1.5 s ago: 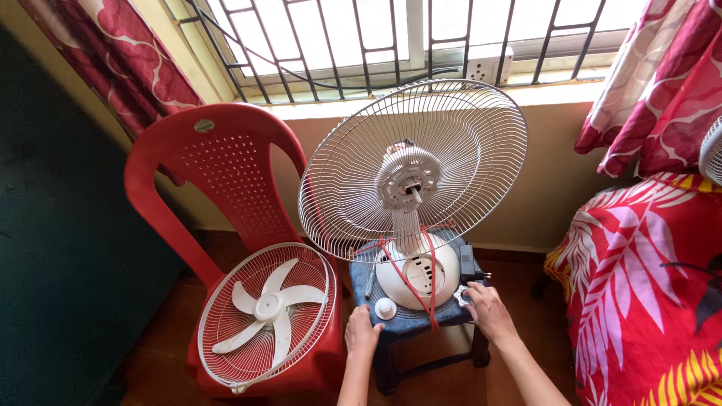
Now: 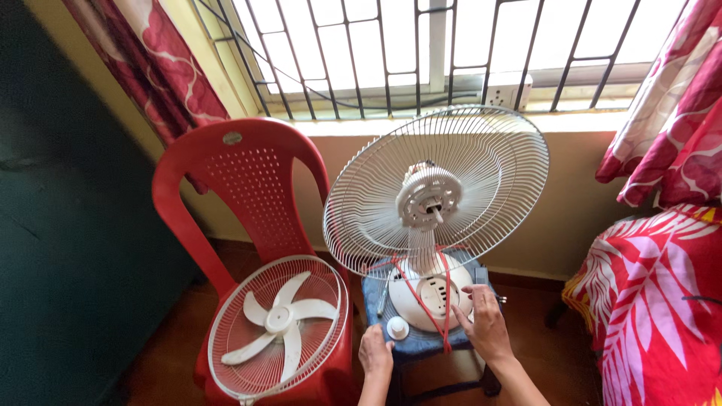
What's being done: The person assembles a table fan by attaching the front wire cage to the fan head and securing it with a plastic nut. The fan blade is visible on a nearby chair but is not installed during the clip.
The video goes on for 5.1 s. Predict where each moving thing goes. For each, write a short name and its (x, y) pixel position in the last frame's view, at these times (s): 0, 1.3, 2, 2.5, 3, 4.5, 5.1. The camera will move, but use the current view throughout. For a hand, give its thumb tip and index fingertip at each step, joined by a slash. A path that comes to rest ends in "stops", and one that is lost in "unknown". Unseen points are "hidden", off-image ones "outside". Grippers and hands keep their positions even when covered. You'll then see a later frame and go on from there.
white wire fan cage with perforated hub: (432, 201) (432, 201) (430, 216) (438, 247) (283, 261) (284, 324) (282, 322)
left hand: (391, 344)/(379, 327) (358, 299)/(332, 265) (361, 292)/(321, 258) (316, 296)/(317, 270) (212, 375)/(246, 345) (285, 367)/(282, 372) (315, 324)/(292, 301)
right hand: (453, 307)/(465, 290) (543, 215)/(567, 195) (540, 225)/(537, 215) (580, 263)/(577, 250) (499, 276)/(518, 247) (492, 283)/(517, 261) (493, 289)/(511, 251)

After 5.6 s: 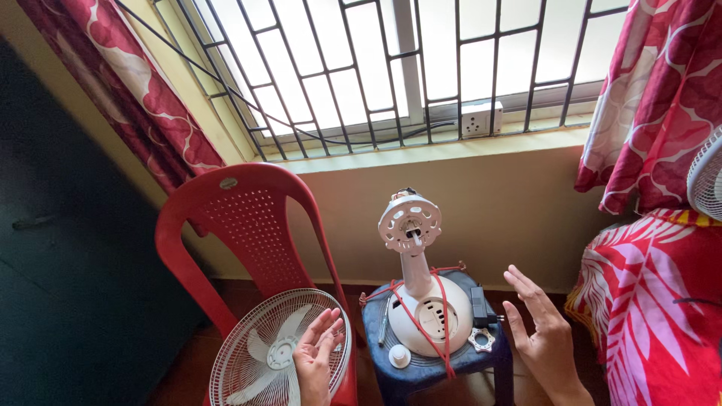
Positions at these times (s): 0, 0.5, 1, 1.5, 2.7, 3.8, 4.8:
left hand: (330, 331)/(327, 311) (351, 340)/(348, 319) (360, 334)/(355, 318) (385, 325)/(385, 331) (397, 245)/(386, 239) (385, 243)/(385, 215) (391, 303)/(383, 308)
right hand: (505, 303)/(510, 273) (501, 310)/(505, 279) (490, 303)/(491, 275) (476, 295)/(479, 286) (430, 237)/(440, 223) (458, 265)/(439, 243) (483, 268)/(478, 281)

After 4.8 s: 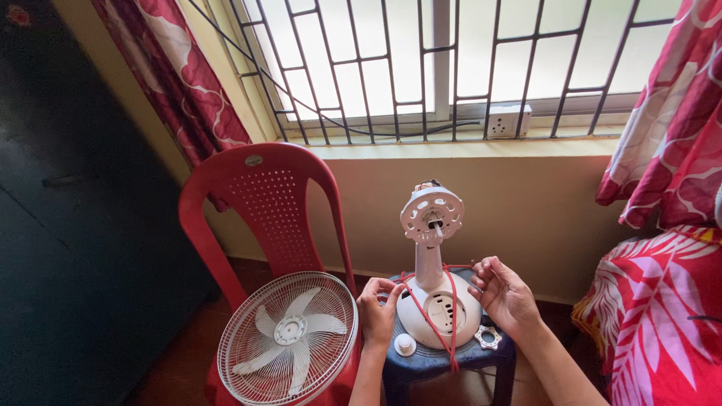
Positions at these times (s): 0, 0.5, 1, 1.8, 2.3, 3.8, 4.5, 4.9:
left hand: (402, 284)/(393, 288) (397, 290)/(399, 292) (399, 295)/(401, 295) (402, 224)/(398, 201) (400, 219)/(405, 197) (407, 245)/(397, 219) (404, 318)/(398, 319) (400, 324)/(392, 333)
right hand: (496, 259)/(490, 271) (497, 272)/(488, 276) (487, 276)/(484, 271) (452, 198)/(457, 183) (450, 199)/(448, 189) (493, 188)/(467, 190) (477, 296)/(477, 284) (478, 318)/(488, 328)

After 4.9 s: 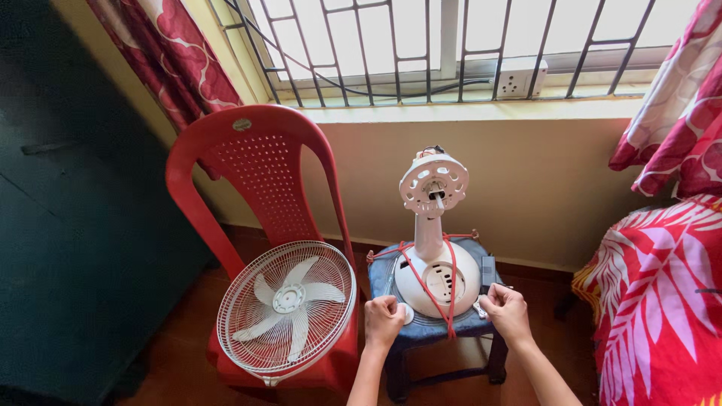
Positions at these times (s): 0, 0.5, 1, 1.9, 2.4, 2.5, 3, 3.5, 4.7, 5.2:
white wire fan cage with perforated hub: (289, 300) (289, 300) (289, 300) (289, 300) (289, 300) (289, 300) (283, 296) (294, 301) (357, 256) (403, 275)
left hand: (400, 302)/(391, 311) (390, 335)/(374, 309) (387, 320)/(367, 300) (391, 307)/(395, 301) (328, 326)/(329, 324) (335, 328)/(335, 331) (322, 316)/(318, 314) (319, 325)/(318, 314) (245, 306)/(269, 296) (270, 284)/(300, 288)
right hand: (480, 296)/(490, 307) (456, 329)/(451, 317) (453, 335)/(447, 323) (462, 336)/(450, 328) (462, 338)/(452, 327) (461, 338)/(452, 329) (464, 337)/(460, 329) (339, 292)/(341, 306) (490, 261)/(470, 252) (535, 255)/(521, 246)

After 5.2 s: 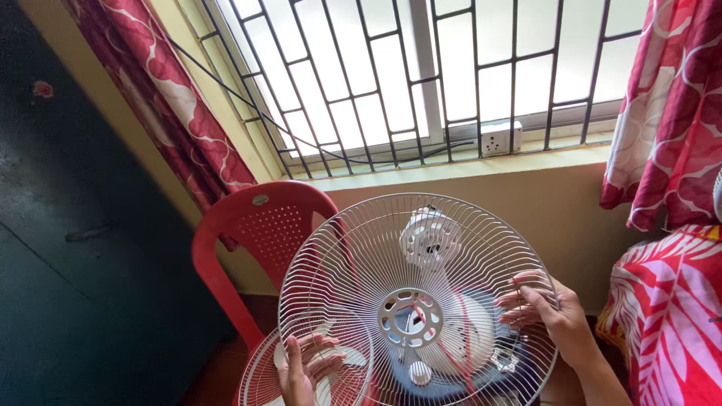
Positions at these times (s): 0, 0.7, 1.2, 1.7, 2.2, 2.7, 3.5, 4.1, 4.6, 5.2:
white wire fan cage with perforated hub: (410, 317) (424, 289) (440, 300) (448, 288) (429, 248) stops
left hand: (288, 336)/(316, 339) (316, 340)/(315, 331) (349, 346)/(339, 327) (363, 346)/(357, 322) (353, 304)/(337, 289) (355, 295)/(347, 279) (355, 291)/(337, 278) (367, 280)/(355, 279) (366, 274)/(356, 275) (362, 274)/(356, 275)
right hand: (528, 288)/(515, 281) (545, 284)/(533, 278) (560, 289)/(548, 284) (554, 264)/(546, 262) (527, 227)/(519, 223) (527, 228)/(522, 224) (524, 230)/(518, 225) (526, 231)/(523, 232) (525, 231)/(523, 230) (522, 230)/(541, 212)

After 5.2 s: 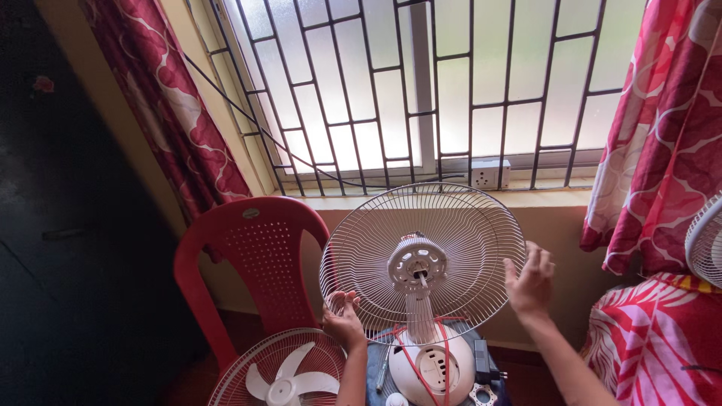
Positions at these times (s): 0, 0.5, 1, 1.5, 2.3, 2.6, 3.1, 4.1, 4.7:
left hand: (350, 292)/(345, 293) (349, 291)/(343, 294) (365, 291)/(346, 296) (400, 280)/(403, 265) (401, 280)/(402, 267) (400, 277)/(399, 266) (399, 279)/(401, 264) (404, 270)/(408, 258) (407, 267)/(411, 258)
right hand: (508, 258)/(527, 242) (429, 267)/(427, 253) (425, 258)/(427, 257) (425, 258)/(428, 258) (424, 256)/(430, 260) (429, 258)/(428, 256) (429, 256)/(426, 256) (432, 258)/(429, 257) (433, 260)/(430, 256)

